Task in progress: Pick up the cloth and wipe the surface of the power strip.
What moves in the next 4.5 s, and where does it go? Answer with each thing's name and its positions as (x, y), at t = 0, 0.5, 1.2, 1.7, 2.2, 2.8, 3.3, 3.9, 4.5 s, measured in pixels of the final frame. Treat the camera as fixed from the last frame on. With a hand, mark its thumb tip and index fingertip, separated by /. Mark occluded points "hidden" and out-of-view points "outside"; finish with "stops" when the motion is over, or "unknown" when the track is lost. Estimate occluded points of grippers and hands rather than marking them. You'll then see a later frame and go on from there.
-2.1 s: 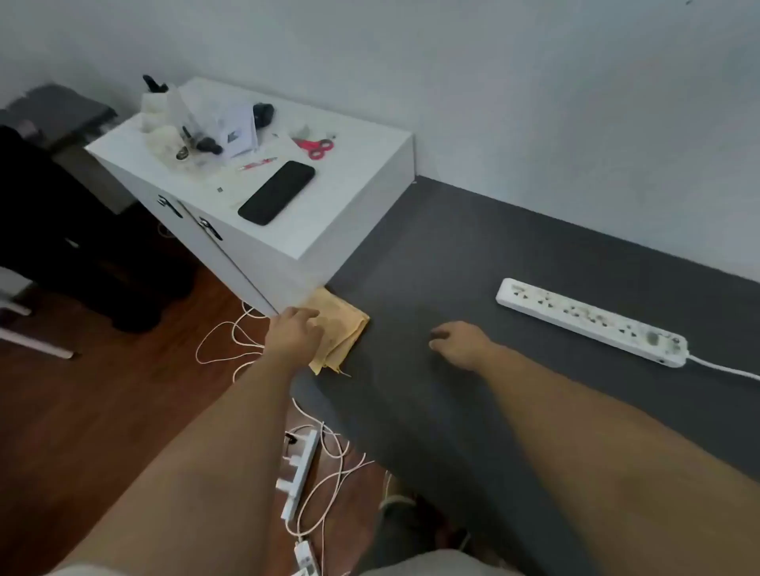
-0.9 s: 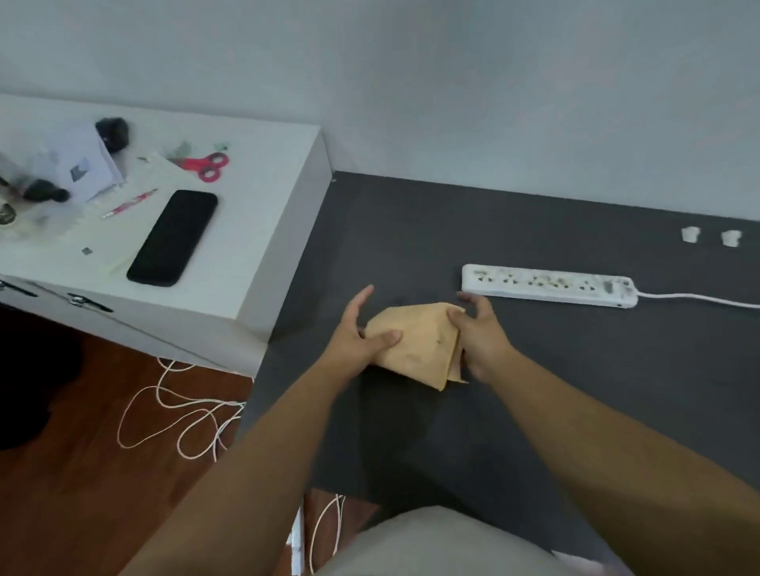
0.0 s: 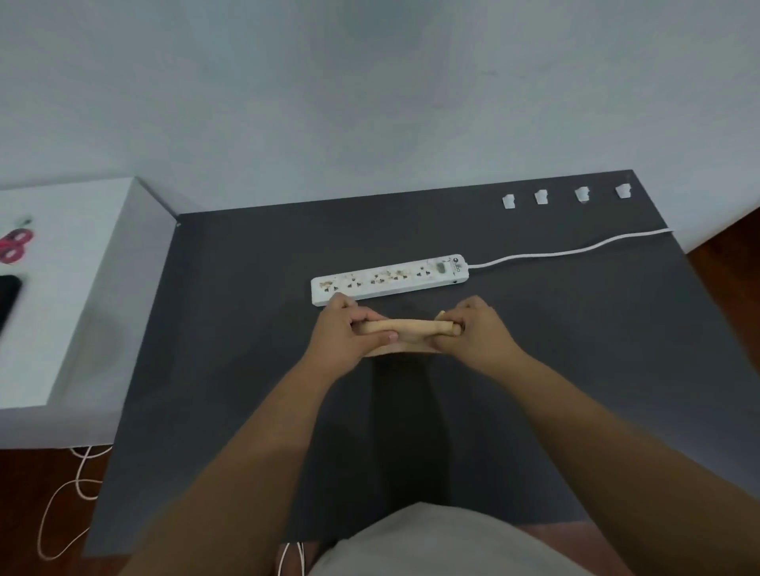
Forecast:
yellow cloth: (408, 334) (428, 297) (439, 272) (405, 275) (407, 271) (388, 291) (380, 268) (337, 285) (350, 273)
left hand: (398, 335)/(391, 321) (410, 300)/(403, 308) (330, 312)/(318, 267) (328, 307)/(314, 267) (327, 306)/(312, 266) (326, 305)/(312, 266) (326, 306)/(311, 265) (324, 308)/(307, 261) (323, 307)/(305, 259)
right hand: (428, 340)/(429, 330) (424, 290)/(420, 286) (439, 258)/(439, 262) (406, 268)/(403, 266) (410, 268)/(406, 264) (387, 282)/(373, 278) (380, 260)/(371, 256) (339, 285)/(327, 282) (353, 268)/(342, 262)

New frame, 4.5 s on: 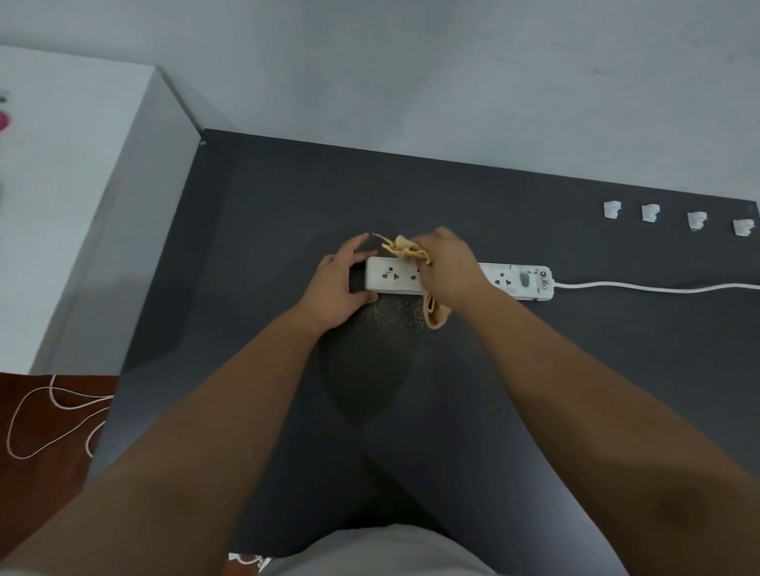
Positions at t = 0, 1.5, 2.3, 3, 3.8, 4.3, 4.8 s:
yellow cloth: (418, 261) (536, 287) (546, 305) (575, 290) (538, 284) (497, 277) (390, 279)
left hand: (376, 295)/(365, 230) (468, 300)/(476, 254) (455, 294)/(471, 260) (457, 293)/(473, 260) (458, 294)/(475, 257) (383, 289)/(379, 248) (377, 293)/(381, 250)
right hand: (424, 257)/(410, 245) (542, 292)/(532, 279) (549, 303)/(533, 288) (575, 273)/(573, 289) (552, 283)/(537, 275) (506, 288)/(500, 267) (409, 292)/(390, 271)

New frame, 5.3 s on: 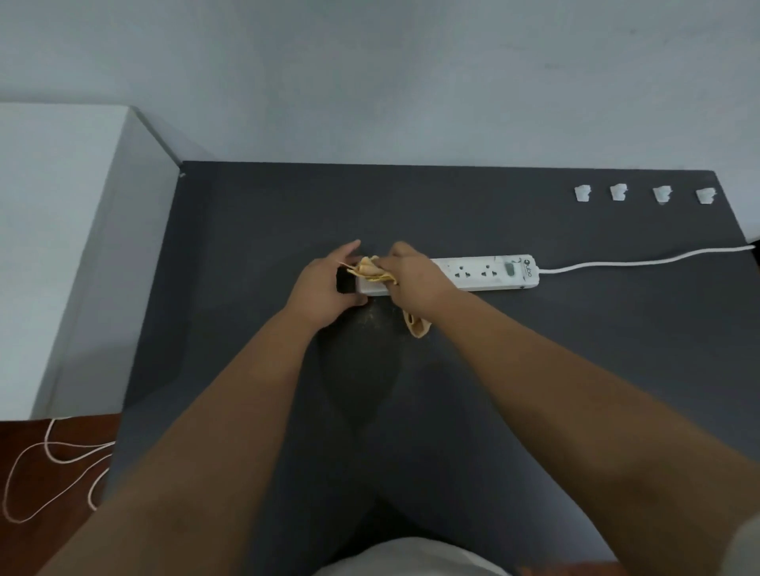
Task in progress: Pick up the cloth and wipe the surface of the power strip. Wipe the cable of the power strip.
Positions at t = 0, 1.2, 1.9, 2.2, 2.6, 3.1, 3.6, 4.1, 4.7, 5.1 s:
yellow cloth: (380, 276) (454, 306) (364, 321) (353, 332) (439, 305) (632, 327) (657, 322) (654, 269) (598, 270) (598, 265)
white power strip: (449, 274) (445, 274) (464, 276) (464, 276) (464, 276) (464, 276) (464, 276) (473, 275) (453, 276) (467, 273)
left hand: (366, 300)/(357, 239) (363, 302)/(366, 248) (348, 321)/(360, 309) (336, 319)/(331, 294) (418, 303)/(413, 285) (571, 312)/(605, 315) (644, 313)/(632, 311) (574, 296)/(567, 278) (531, 285)/(527, 249) (574, 265)/(568, 256)
right hand: (391, 281)/(372, 266) (440, 303)/(440, 304) (375, 333)/(386, 285) (374, 315)/(358, 308) (466, 289)/(486, 251) (652, 318)/(693, 315) (684, 305)/(659, 301) (659, 253)/(663, 245) (606, 265)/(604, 265) (601, 263)/(603, 262)

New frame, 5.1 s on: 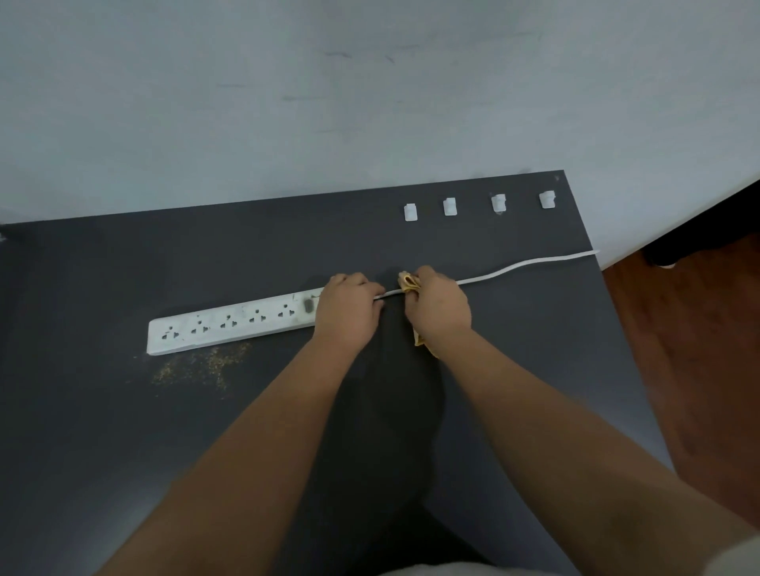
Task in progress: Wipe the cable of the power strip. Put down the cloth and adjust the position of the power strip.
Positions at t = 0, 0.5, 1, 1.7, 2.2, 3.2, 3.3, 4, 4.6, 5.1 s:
yellow cloth: (411, 291) (447, 288) (527, 286) (587, 278) (561, 285) (569, 284) (557, 288) (368, 316) (399, 339) (280, 388)
white power strip: (245, 319) (246, 320) (246, 320) (246, 320) (246, 320) (246, 320) (242, 322) (234, 324) (222, 323) (235, 324)
white power strip cable: (481, 279) (495, 273) (471, 282) (482, 277) (481, 277) (462, 283) (455, 283) (467, 282) (455, 287) (455, 287)
left hand: (380, 295)/(382, 284) (422, 290)/(424, 277) (432, 283)/(435, 280) (473, 275)/(480, 275) (473, 275)/(479, 273) (408, 297)/(401, 272) (381, 307)/(384, 288) (312, 331)/(303, 286) (294, 334)/(288, 285) (287, 372)/(292, 349)
right hand: (413, 289)/(418, 287) (449, 281)/(454, 281) (533, 268)/(535, 270) (604, 256)/(600, 257) (575, 260)/(571, 263) (584, 264)/(579, 260) (567, 262)/(567, 264) (370, 300)/(374, 296) (384, 308)/(391, 304) (296, 352)/(286, 353)

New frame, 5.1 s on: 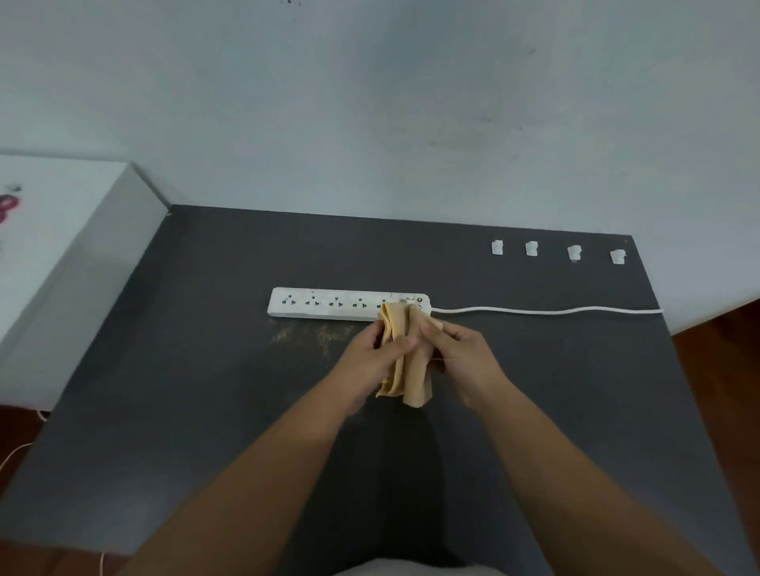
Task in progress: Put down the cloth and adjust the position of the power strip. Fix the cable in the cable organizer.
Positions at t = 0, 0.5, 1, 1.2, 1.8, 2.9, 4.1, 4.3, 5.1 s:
yellow cloth: (405, 352) (361, 416) (166, 491) (123, 503) (142, 473) (166, 491) hidden hidden hidden
white power strip: (348, 304) (348, 304) (348, 304) (348, 304) (348, 304) (353, 304) (358, 228) (358, 224) (359, 219)
white power strip cable: (546, 312) (546, 312) (546, 312) (546, 312) (546, 312) (546, 312) (542, 262) (535, 263) (562, 275)
left hand: (414, 339)/(413, 325) (340, 388)/(342, 380) (132, 457)/(140, 450) (101, 464)/(110, 465) (129, 453)/(139, 413) (290, 326)/(290, 285) (304, 235)/(305, 216) (306, 230)/(306, 213) (392, 248)/(408, 222)
right hand: (423, 325)/(411, 326) (384, 404)/(379, 400) (213, 460)/(214, 454) (177, 479)/(177, 473) (158, 472)/(158, 437) (414, 332)/(428, 287) (414, 245)/(425, 233) (414, 241)/(424, 230) (493, 256)/(509, 245)

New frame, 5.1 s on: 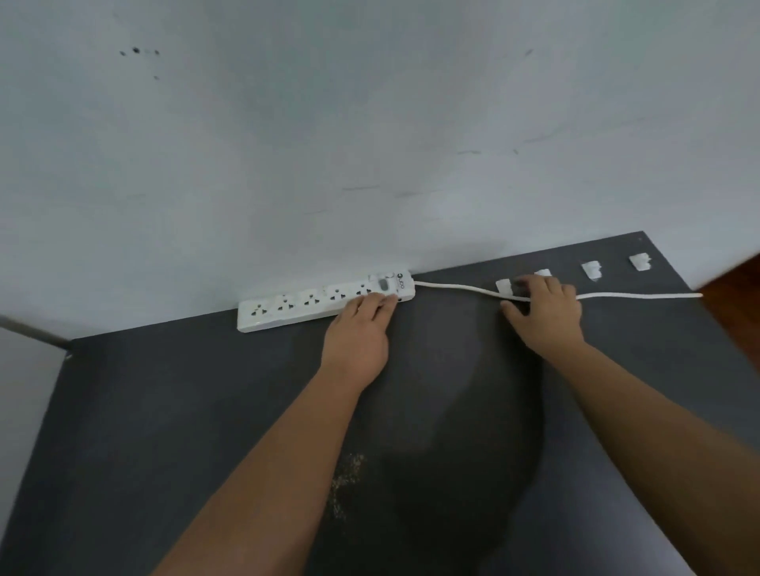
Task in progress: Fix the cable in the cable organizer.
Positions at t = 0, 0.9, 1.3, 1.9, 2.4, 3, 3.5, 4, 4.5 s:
white power strip cable: (582, 297) (529, 305) (515, 308) (518, 291) (540, 295) (532, 281) (541, 277) (581, 282) (576, 270)
left hand: (380, 328)/(390, 288) (503, 273)/(499, 268) (507, 282)/(508, 280) (518, 288)/(511, 276) (552, 276)/(548, 269) (547, 266)/(546, 266) (551, 279)/(550, 265) (600, 268)/(596, 274) (597, 259)/(590, 261)
right hand: (505, 303)/(518, 283) (552, 310)/(545, 305) (548, 307)/(535, 300) (543, 287)/(538, 273) (577, 288)/(569, 281) (568, 270)/(558, 265) (618, 276)/(612, 255) (631, 278)/(621, 272) (631, 264)/(619, 261)

